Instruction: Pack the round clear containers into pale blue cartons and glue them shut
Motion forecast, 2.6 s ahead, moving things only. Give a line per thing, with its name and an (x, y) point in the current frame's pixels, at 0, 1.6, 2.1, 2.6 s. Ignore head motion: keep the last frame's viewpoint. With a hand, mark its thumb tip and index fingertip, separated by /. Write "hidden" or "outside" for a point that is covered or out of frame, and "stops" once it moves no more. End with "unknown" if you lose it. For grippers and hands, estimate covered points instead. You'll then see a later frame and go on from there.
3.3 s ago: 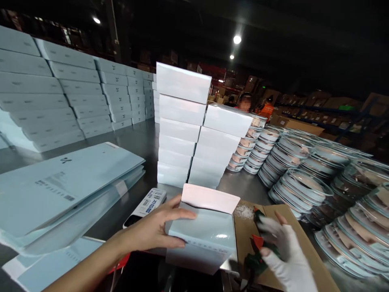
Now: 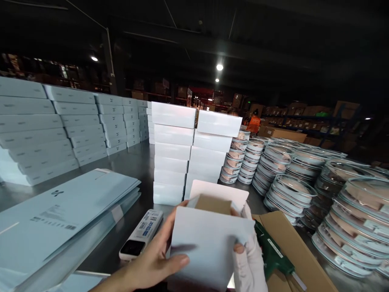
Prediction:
green hot glue gun: (272, 255) (284, 262) hidden hidden
pale blue carton: (210, 239) outside (197, 291) outside
left hand: (182, 252)/(187, 204) outside/(183, 262) outside/(193, 274) outside/(179, 268)
right hand: (238, 240)/(234, 207) (278, 275)/(260, 259) unknown

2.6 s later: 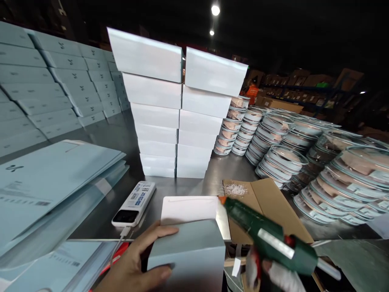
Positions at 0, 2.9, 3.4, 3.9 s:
pale blue carton: (188, 251) (212, 229) (202, 223) (185, 219)
round clear container: hidden (199, 177) (231, 196) (185, 206)
left hand: (165, 266)/(175, 230) (181, 257)/(202, 209) (170, 247)/(183, 185) (153, 249)/(169, 208)

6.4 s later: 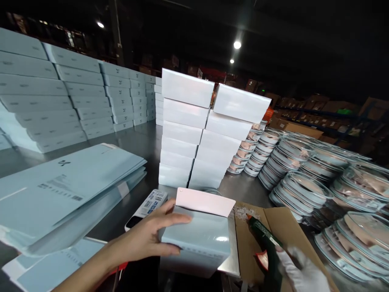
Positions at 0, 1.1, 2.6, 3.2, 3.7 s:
green hot glue gun: (269, 247) (291, 262) stops
pale blue carton: (198, 235) (255, 230) (210, 169) (199, 163) (198, 161)
pale blue carton: (67, 182) (67, 182) (67, 182) (67, 182) (75, 181)
double stack of sealed cartons: (199, 144) (199, 144) (178, 135) (164, 127) (164, 127)
left hand: (176, 253)/(189, 221) (185, 214)/(180, 185) (161, 152)/(157, 150) (184, 161)/(181, 155) (70, 145)/(59, 138)
right hand: (268, 248)/(272, 245) (263, 244)/(269, 228) (209, 177)/(209, 169) (197, 172)/(198, 162) (209, 173)/(205, 165)

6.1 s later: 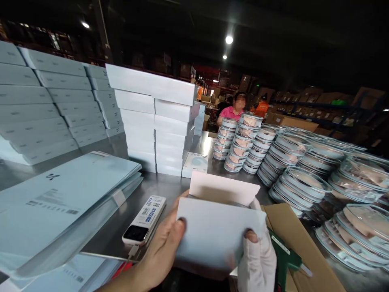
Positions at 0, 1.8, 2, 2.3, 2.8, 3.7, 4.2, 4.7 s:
green hot glue gun: (284, 255) hidden (268, 291) (279, 253) stops
pale blue carton: (219, 227) (199, 279) (194, 285) outside outside (198, 291) (145, 223) (207, 244)
round clear container: (204, 210) (204, 210) (204, 210) (204, 210) (204, 210) (204, 210) (208, 206) (251, 201)
left hand: (178, 223)/(194, 201) outside/(195, 263) outside/(184, 254) outside/(176, 269) (170, 291)/(167, 260) outside/(186, 247) (125, 219)/(138, 212) (182, 260)/(191, 205)

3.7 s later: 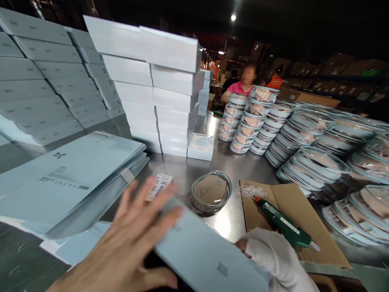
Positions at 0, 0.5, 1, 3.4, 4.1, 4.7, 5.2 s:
green hot glue gun: (284, 226) (284, 226) (284, 226) hidden (272, 208) stops
pale blue carton: (207, 255) (155, 198) (216, 218) (215, 201) (205, 204) (203, 206) (228, 178)
round clear container: (210, 192) (215, 185) (271, 178) hidden hidden hidden hidden
left hand: (180, 270)/(195, 222) (133, 193)/(147, 188) (191, 233)/(199, 183) (205, 209)/(208, 187) (186, 219)/(198, 194) (191, 217)/(200, 211) (185, 185)/(181, 162)
right hand: (239, 265)/(231, 262) (208, 190)/(208, 189) (295, 153)/(272, 160) unknown

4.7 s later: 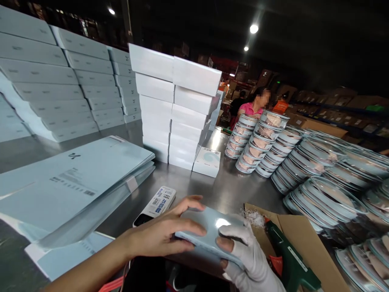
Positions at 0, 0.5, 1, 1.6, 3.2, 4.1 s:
pale blue carton: (210, 235) (235, 203) (210, 152) stops
pale blue carton: (76, 177) (76, 177) (80, 173) (156, 202) (218, 198) outside
left hand: (194, 246)/(205, 241) (191, 208)/(189, 180) (96, 151)/(81, 148) (154, 196)/(155, 193) (200, 187)/(192, 199) outside/(227, 269)
right hand: (226, 260)/(217, 239) (239, 226)/(245, 206) (209, 165)/(211, 154) (216, 206)/(219, 191) unknown

